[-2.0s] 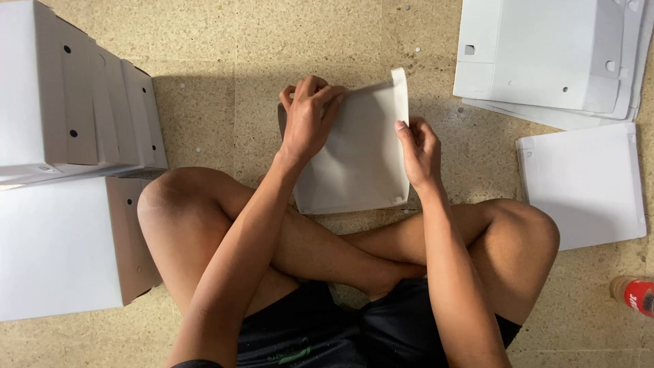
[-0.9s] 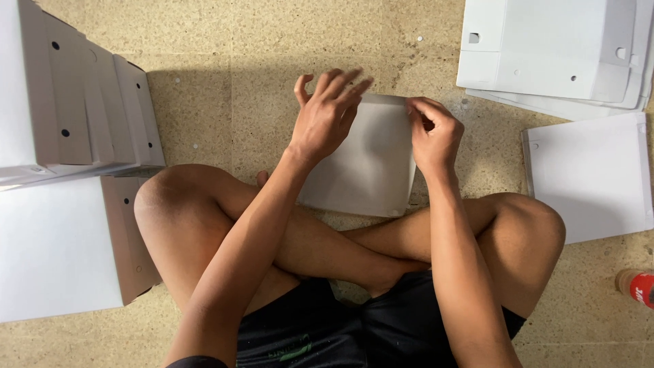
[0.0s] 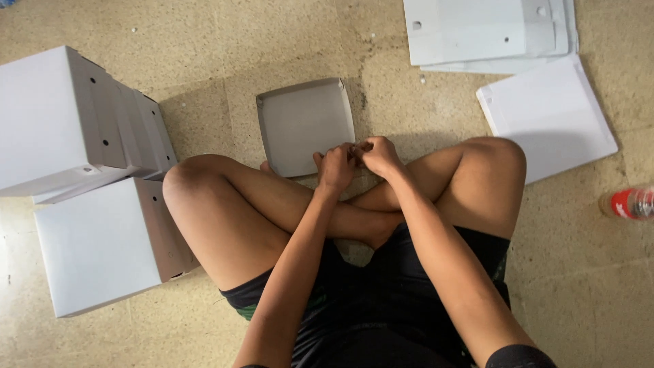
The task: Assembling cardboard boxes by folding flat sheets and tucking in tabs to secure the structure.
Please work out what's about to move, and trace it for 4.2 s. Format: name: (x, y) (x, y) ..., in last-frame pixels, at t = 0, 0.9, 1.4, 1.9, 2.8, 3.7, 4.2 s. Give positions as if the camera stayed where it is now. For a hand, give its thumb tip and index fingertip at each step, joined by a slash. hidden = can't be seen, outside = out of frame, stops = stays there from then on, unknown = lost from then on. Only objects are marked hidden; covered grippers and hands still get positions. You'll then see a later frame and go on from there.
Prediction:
shallow cardboard box lid: (306, 128) (292, 124) (290, 124) (288, 112) (291, 117) (286, 109) (284, 109)
left hand: (351, 159)/(351, 150) (344, 147)/(346, 139) (341, 142)/(339, 141) (336, 133)/(337, 127) (338, 138)/(338, 133) (338, 135)/(337, 126) (336, 134)/(335, 125)
right hand: (353, 150)/(358, 152) (352, 135)/(351, 138) (348, 137)/(348, 140) (346, 128)/(349, 131) (348, 138)/(350, 135) (343, 131)/(345, 129) (342, 131)/(340, 126)

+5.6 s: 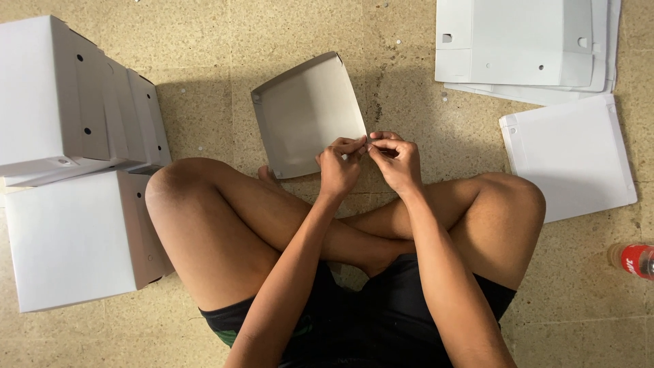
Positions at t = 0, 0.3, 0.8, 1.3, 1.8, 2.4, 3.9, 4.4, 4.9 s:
shallow cardboard box lid: (308, 117) (306, 121) (309, 132) (340, 118) (345, 116) (341, 127) (204, 113) stops
large cardboard box blank with holes: (514, 31) (514, 31) (514, 31) (514, 31) (514, 31) (514, 31) (518, 16) outside (366, 63)
left hand: (363, 148)/(366, 138) (359, 152)/(364, 141) (360, 157)/(362, 153) (317, 146)/(298, 133) (306, 156)/(302, 156) (295, 110)/(283, 89) (308, 105)/(308, 88) (308, 138)/(306, 117) (269, 131)/(283, 126)
right hand: (368, 149)/(369, 146) (362, 149)/(360, 145) (369, 157)/(367, 145) (388, 156)/(388, 157) (388, 154)/(389, 154) (368, 96)/(371, 78) (463, 69)/(460, 78) outside/(521, 16) (469, 138)/(454, 148)

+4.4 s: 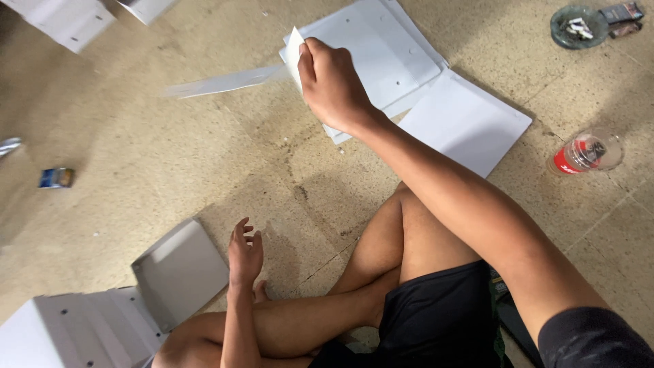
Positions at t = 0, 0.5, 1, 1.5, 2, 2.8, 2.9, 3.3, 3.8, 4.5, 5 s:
large cardboard box blank with holes: (250, 74) (261, 154) (275, 190) (269, 205) (274, 214) (280, 217) (276, 217) (268, 228) (272, 225) stops
left hand: (257, 236)/(247, 220) (218, 255)/(229, 242) (254, 268)/(223, 251) (263, 259)/(238, 262) (260, 153)/(260, 120) (249, 160)/(261, 154) (274, 171)/(285, 166) (299, 194)/(281, 174) (297, 192)/(289, 176) (295, 188)/(303, 176) (302, 185)/(304, 180)
right hand: (302, 54)/(304, 78) (371, 153)/(373, 164) (346, 189)/(353, 177) (335, 202)/(320, 185) (327, 193)/(334, 197) (325, 176)/(339, 192) (320, 180)/(333, 193) (312, 187)/(316, 181) (314, 176)/(315, 176) (309, 182)/(314, 186) (309, 183)/(310, 181)

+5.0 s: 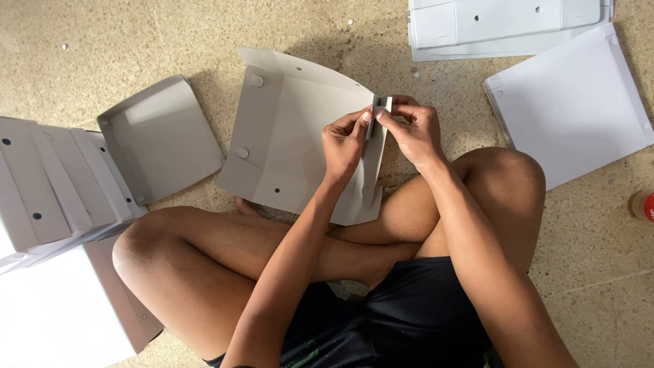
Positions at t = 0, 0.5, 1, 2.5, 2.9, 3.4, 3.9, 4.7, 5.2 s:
large cardboard box blank with holes: (305, 140) (303, 139) (302, 140) (298, 143) (314, 128) (300, 121) (304, 103) (276, 130) (278, 130)
left hand: (368, 115)/(371, 109) (366, 115)/(374, 117) (376, 118)/(370, 109) (370, 114)/(371, 104) (374, 149)/(362, 113) (370, 200)/(353, 154) (354, 182)/(351, 181) (335, 139)/(340, 143) (343, 144)/(344, 145)
right hand: (377, 116)/(379, 113) (378, 115)/(381, 112) (377, 109)/(379, 116) (378, 121)/(379, 100) (404, 118)/(403, 115) (353, 149)/(363, 146) (377, 122)/(379, 126) (354, 143)/(352, 128) (354, 144)/(357, 132)

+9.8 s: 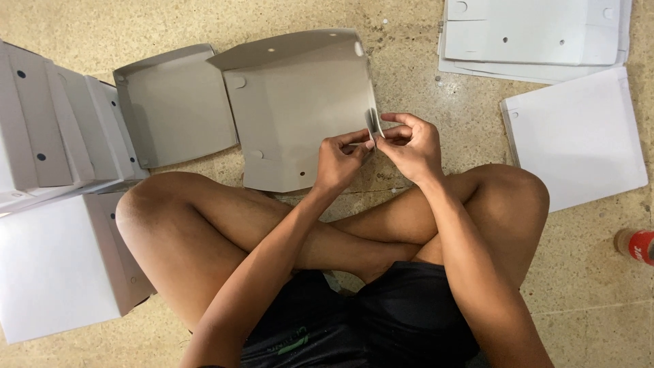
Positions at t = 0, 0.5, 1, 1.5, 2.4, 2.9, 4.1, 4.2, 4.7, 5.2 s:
large cardboard box blank with holes: (300, 110) (302, 107) (299, 106) (307, 110) (343, 122) (348, 126) (346, 126) (345, 126) (320, 118) (301, 143)
left hand: (371, 145)/(369, 132) (372, 142)/(368, 130) (365, 136)/(362, 127) (361, 145)/(365, 130) (273, 138)/(265, 86) (290, 136)/(288, 77) (380, 139)/(371, 99) (379, 138)/(370, 99) (354, 145)/(345, 101) (355, 179)/(358, 131)
right hand: (370, 140)/(382, 120) (376, 139)/(380, 118) (370, 145)/(381, 122) (376, 140)/(378, 134) (412, 119)/(421, 95) (412, 115)/(424, 89) (427, 113)/(418, 110) (426, 113)/(420, 105) (375, 130)/(379, 128) (372, 149)/(372, 152)

